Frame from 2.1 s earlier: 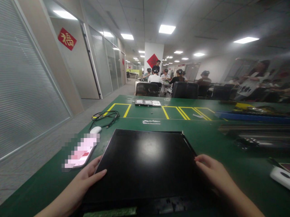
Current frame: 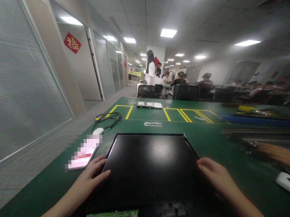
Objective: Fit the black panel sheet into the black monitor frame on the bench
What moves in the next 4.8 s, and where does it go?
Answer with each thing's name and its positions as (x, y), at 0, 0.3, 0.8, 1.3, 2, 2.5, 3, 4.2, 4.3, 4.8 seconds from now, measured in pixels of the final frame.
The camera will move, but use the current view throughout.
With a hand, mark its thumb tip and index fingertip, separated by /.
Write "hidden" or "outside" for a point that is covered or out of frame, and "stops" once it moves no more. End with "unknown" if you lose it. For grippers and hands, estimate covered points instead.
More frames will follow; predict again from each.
left hand: (108, 168)/(110, 160) (107, 170)/(110, 160) (107, 171)/(109, 160) (108, 171)/(109, 161) (99, 202)/(115, 179) (95, 205)/(114, 184) (94, 202)/(115, 188) (99, 177)/(113, 167) (99, 177)/(112, 168) (97, 177)/(104, 177)

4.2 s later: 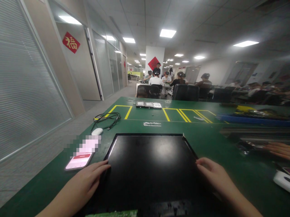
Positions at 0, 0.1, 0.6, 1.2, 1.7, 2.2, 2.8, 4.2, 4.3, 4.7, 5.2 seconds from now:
left hand: (98, 177)/(111, 167) (98, 177)/(111, 169) (96, 177)/(102, 177) (95, 178)/(106, 175) (95, 178)/(107, 174) (96, 175)/(107, 171) (99, 172)/(107, 157) (106, 167)/(105, 153) (107, 168)/(106, 154) (107, 168)/(108, 156) (104, 168)/(107, 154)

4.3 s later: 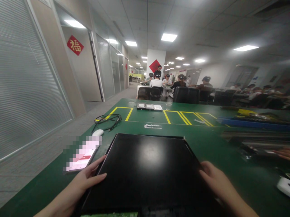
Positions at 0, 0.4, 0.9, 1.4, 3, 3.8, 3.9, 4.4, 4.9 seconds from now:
black glossy panel sheet: (148, 165) (148, 165) (147, 165) (147, 166) (156, 168) (222, 157) (223, 160) (222, 160) (220, 158)
right hand: (201, 169)/(199, 167) (201, 170)/(199, 167) (201, 169)/(200, 166) (201, 169)/(200, 166) (217, 169)/(211, 171) (250, 167)/(251, 160) (251, 168)/(255, 164) (248, 169)/(249, 163) (243, 170)/(247, 167)

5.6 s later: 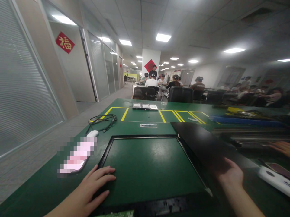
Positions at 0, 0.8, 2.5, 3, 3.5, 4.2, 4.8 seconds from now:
black glossy panel sheet: (207, 149) (205, 149) (168, 163) (151, 168) (133, 164) (138, 160) (140, 161)
left hand: (106, 189)/(115, 178) (105, 188)/(115, 177) (98, 170)/(107, 157) unknown
right hand: (223, 159)/(223, 155) (215, 159)/(218, 156) (215, 161)/(218, 157) (201, 162)/(200, 159) (191, 161)/(186, 156) (191, 162)/(189, 155) (192, 161)/(190, 155)

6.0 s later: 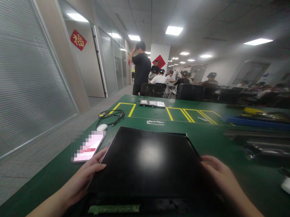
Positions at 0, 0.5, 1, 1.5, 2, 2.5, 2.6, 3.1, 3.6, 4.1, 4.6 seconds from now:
left hand: (109, 163)/(109, 147) (108, 162)/(107, 147) (109, 161)/(108, 147) (110, 161)/(108, 148) (112, 163)/(110, 148) stops
right hand: (202, 162)/(200, 159) (202, 162)/(200, 159) (202, 161)/(200, 159) (203, 162)/(200, 159) (203, 163)/(200, 163) (203, 164)/(200, 165) stops

